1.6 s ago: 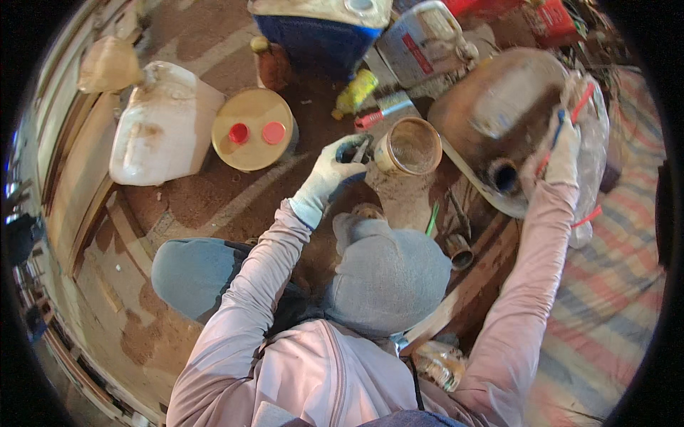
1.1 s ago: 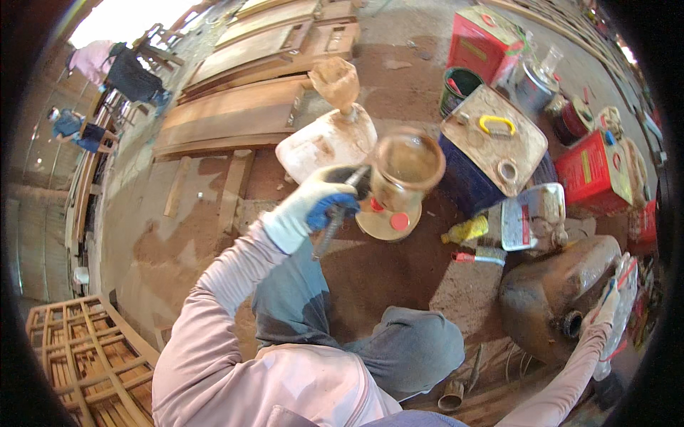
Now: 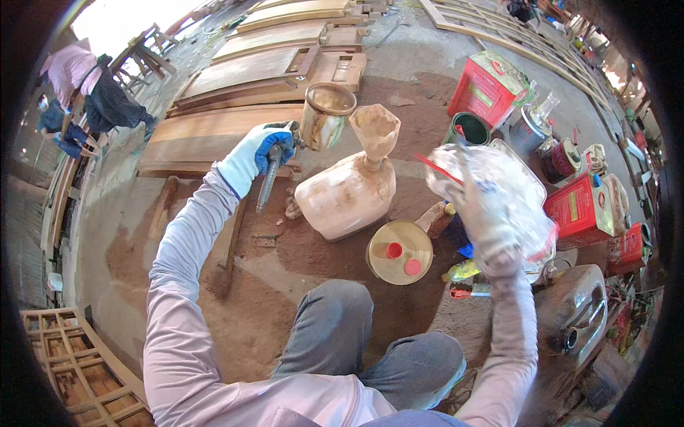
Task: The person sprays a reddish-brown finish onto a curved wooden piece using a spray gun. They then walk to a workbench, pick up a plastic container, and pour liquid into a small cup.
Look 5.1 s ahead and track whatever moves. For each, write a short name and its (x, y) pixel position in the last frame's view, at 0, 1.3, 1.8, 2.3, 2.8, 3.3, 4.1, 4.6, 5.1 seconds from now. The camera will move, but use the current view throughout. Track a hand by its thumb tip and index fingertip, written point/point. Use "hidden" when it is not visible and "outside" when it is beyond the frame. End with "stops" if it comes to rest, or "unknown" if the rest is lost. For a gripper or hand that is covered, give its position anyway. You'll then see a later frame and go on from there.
spray gun with metal cup: (316, 126) (318, 102) (321, 99) (341, 88) (354, 92) (288, 64) (474, 311) (468, 332) (454, 326)
clear plastic bag with red strip: (504, 197) (468, 177) (467, 176) (470, 178) (468, 187) (624, 312) (596, 341) (564, 384) (546, 384)
large brown-stained jerrycan: (569, 318) (569, 318) (569, 318) (569, 318) (569, 318) (569, 318) (547, 315) (539, 337) (524, 332)
left hand: (289, 138)/(294, 133) (294, 106)/(293, 102) (301, 100)/(295, 92) (320, 85)/(324, 54) (327, 80)/(345, 48) (249, 80)/(257, 75) (454, 308)/(463, 282) (450, 324)/(460, 312) (439, 321)/(442, 304)
right hand: (451, 185)/(457, 145) (407, 162)/(400, 121) (407, 161)/(398, 121) (409, 158)/(399, 117) (411, 153)/(412, 117) unknown

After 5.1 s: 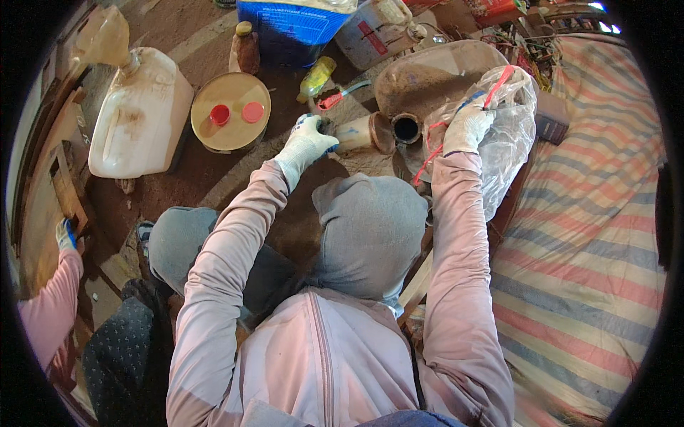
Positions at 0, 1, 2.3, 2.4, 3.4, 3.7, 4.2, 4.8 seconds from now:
spray gun with metal cup: (353, 135) (311, 163) (309, 165) (309, 165) (309, 163) (307, 164) (319, 158) (375, 120)
clear plastic bag with red strip: (499, 133) (432, 139) (431, 141) (431, 141) (424, 136) (424, 135) (457, 132) (530, 97)
large brown-stained jerrycan: (433, 94) (386, 100) (401, 113) (401, 113) (403, 107) (402, 107) (408, 94) (465, 84)
left hand: (333, 141)/(322, 124) (295, 175)/(283, 154) (295, 178)/(281, 157) (295, 178)/(282, 157) (293, 177)/(280, 151) (293, 176)/(280, 151) (296, 172)/(282, 146) (349, 133)/(347, 107)
right hand: (483, 98)/(480, 103) (381, 120)/(394, 126) (381, 126)/(389, 135) (380, 125)/(388, 135) (373, 124)/(383, 133) (375, 125)/(386, 133) (409, 117)/(417, 124) (508, 69)/(503, 74)

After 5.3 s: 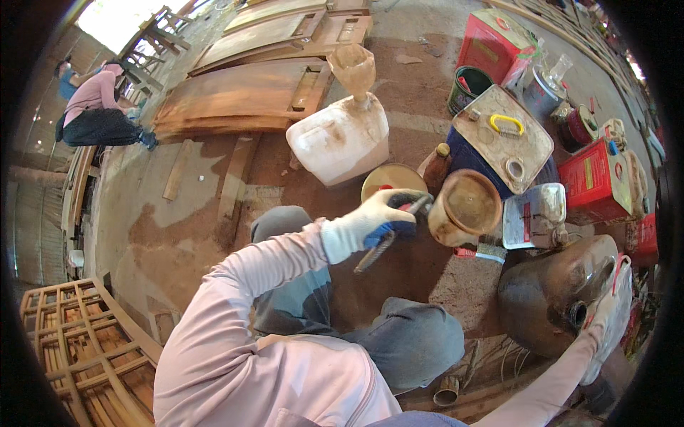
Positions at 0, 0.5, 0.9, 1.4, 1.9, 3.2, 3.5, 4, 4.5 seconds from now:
spray gun with metal cup: (449, 215) (317, 106) (289, 78) (304, 61) (305, 49) (311, 34) (317, 36) (330, 40) (286, 32)
clear plastic bag with red strip: (613, 312) (572, 210) (470, 110) (452, 96) (457, 101) (462, 104) (462, 106) (466, 109) (583, 201)
large brown-stained jerrycan: (554, 292) (496, 235) stops
left hand: (414, 223)/(426, 200) (282, 128)/(300, 109) (264, 91)/(272, 86) (283, 71)/(285, 69) (285, 54)/(285, 51) (286, 39)/(285, 21) (289, 32)/(290, 7) (300, 30)/outside (253, 40)/(260, 36)
right hand: (613, 278)/(617, 273) (531, 181)/(545, 140) (411, 97)/(399, 57) (404, 96)/(377, 59) (404, 99)/(384, 64) (393, 92)/(376, 58) (391, 91)/(376, 56) (393, 89)/(381, 52) (640, 215)/(646, 205)

